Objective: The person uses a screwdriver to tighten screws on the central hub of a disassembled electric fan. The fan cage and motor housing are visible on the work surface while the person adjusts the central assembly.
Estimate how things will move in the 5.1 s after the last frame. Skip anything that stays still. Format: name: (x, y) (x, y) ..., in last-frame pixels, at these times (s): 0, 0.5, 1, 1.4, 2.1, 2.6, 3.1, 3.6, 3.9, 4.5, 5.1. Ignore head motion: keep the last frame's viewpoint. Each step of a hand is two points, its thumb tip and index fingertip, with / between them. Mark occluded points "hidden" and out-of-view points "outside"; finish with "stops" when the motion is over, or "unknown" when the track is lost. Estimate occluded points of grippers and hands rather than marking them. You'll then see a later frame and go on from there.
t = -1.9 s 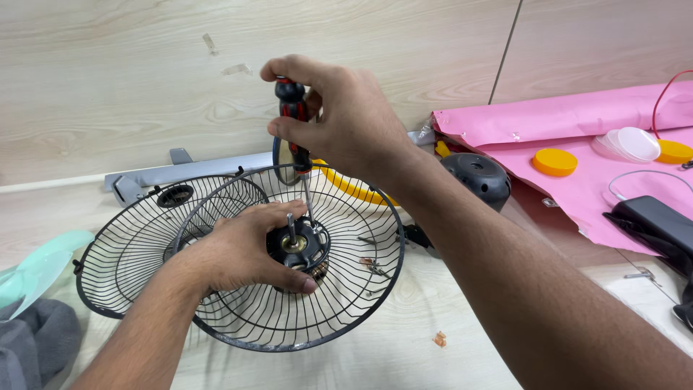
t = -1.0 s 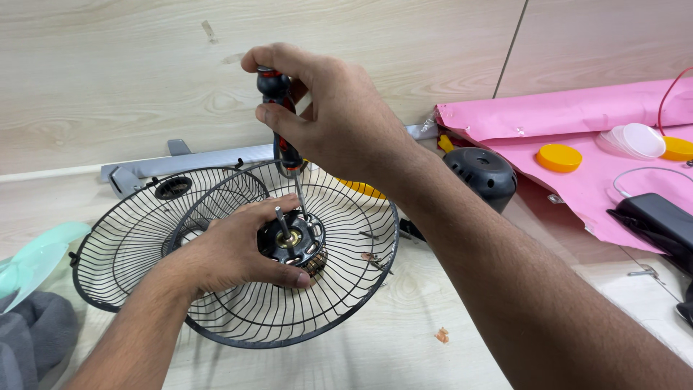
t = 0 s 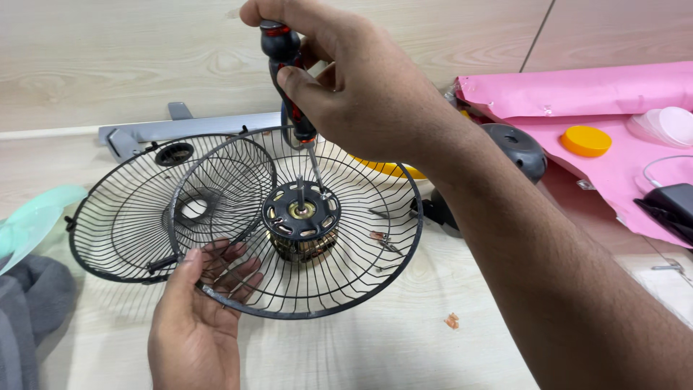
red and black screwdriver: (297, 108) (303, 107) (307, 102) (305, 103) (307, 103) (323, 102) (318, 98) (315, 104) (316, 103) (309, 105) (326, 105)
left hand: (183, 258)/(220, 250) (145, 271)/(231, 243) (50, 290)/(91, 260) (295, 249)/(279, 184) (302, 235)/(276, 202) (311, 227)/(286, 200) (306, 234)/(288, 201) (311, 234)/(287, 203) (311, 234)/(290, 204) (315, 230)/(285, 200) (306, 233)/(283, 199)
right hand: (291, 77)/(260, 22) (293, 74)/(261, 9) (304, 65)/(274, 5) (305, 77)/(276, 14) (303, 75)/(275, 8) (328, 70)/(301, 2) (307, 70)/outside (297, 73)/(284, 5) (327, 66)/(302, 9) (297, 55)/outside (329, 65)/(308, 15)

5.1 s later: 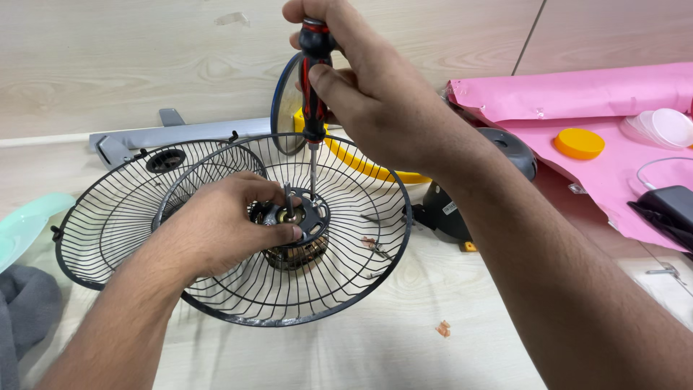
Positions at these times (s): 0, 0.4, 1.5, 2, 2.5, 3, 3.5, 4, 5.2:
right hand: (317, 70)/(294, 21) (291, 77)/(298, 21) (298, 71)/(285, 8) (325, 64)/(312, 22) (306, 62)/(326, 47) (311, 77)/(330, 42) (303, 77)/(303, 25) (301, 80)/(275, 9) (296, 72)/(264, 3)

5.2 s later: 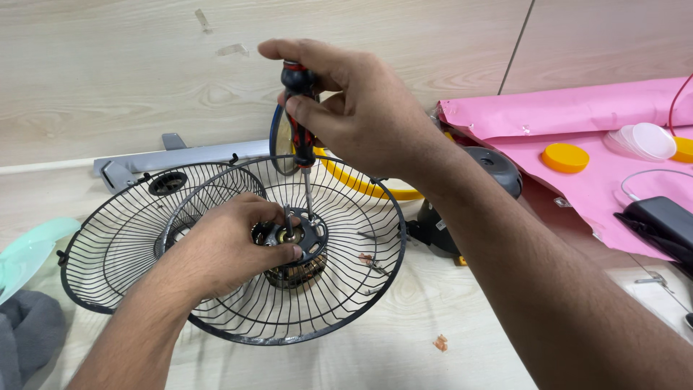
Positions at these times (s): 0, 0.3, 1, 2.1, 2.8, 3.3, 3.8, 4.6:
right hand: (292, 102)/(262, 42) (271, 106)/(259, 56) (297, 98)/(286, 50) (295, 102)/(297, 56) (292, 86)/(281, 41) (286, 99)/(292, 49) (280, 115)/(271, 57) (285, 118)/(289, 61)

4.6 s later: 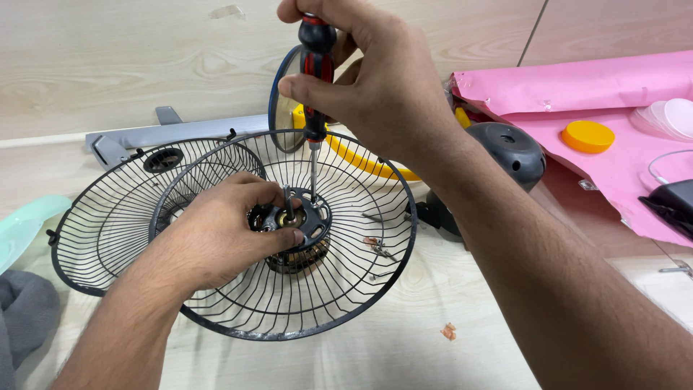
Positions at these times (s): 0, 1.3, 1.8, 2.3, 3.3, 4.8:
right hand: (288, 87)/(293, 19) (303, 59)/outside (300, 72)/(295, 16) (279, 82)/(280, 15) (279, 75)/(277, 17) (309, 71)/(306, 22)

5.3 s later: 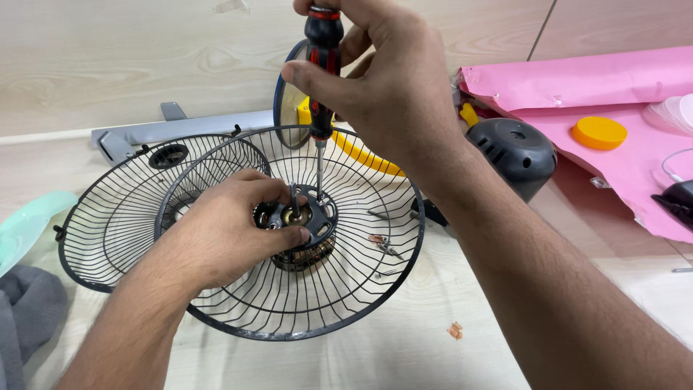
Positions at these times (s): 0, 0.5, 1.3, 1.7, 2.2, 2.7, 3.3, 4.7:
right hand: (296, 73)/(305, 11) (296, 51)/(314, 51) (303, 61)/(328, 60) (342, 42)/(318, 22) (323, 51)/(305, 27) (302, 69)/(348, 63) (290, 63)/(323, 57) (308, 66)/outside

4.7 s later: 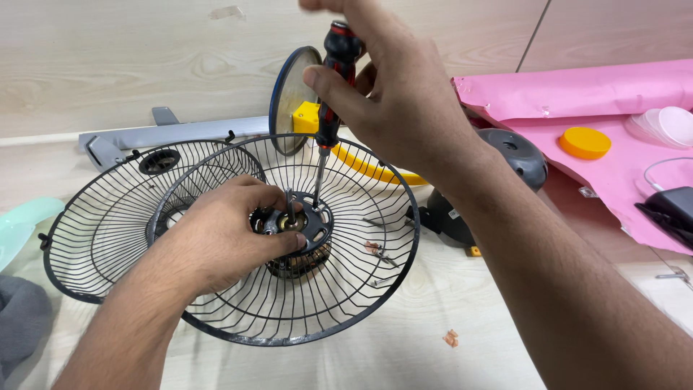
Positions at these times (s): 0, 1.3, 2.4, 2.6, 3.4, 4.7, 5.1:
red and black screwdriver: (330, 116) (315, 120) (315, 115) (321, 119) (333, 116) (312, 118) (324, 120)
right hand: (309, 75)/(307, 3) (293, 85)/outside (314, 72)/(286, 3) (317, 81)/(324, 41) (315, 75)/(319, 24) (312, 73)/(296, 27) (305, 82)/(304, 27)

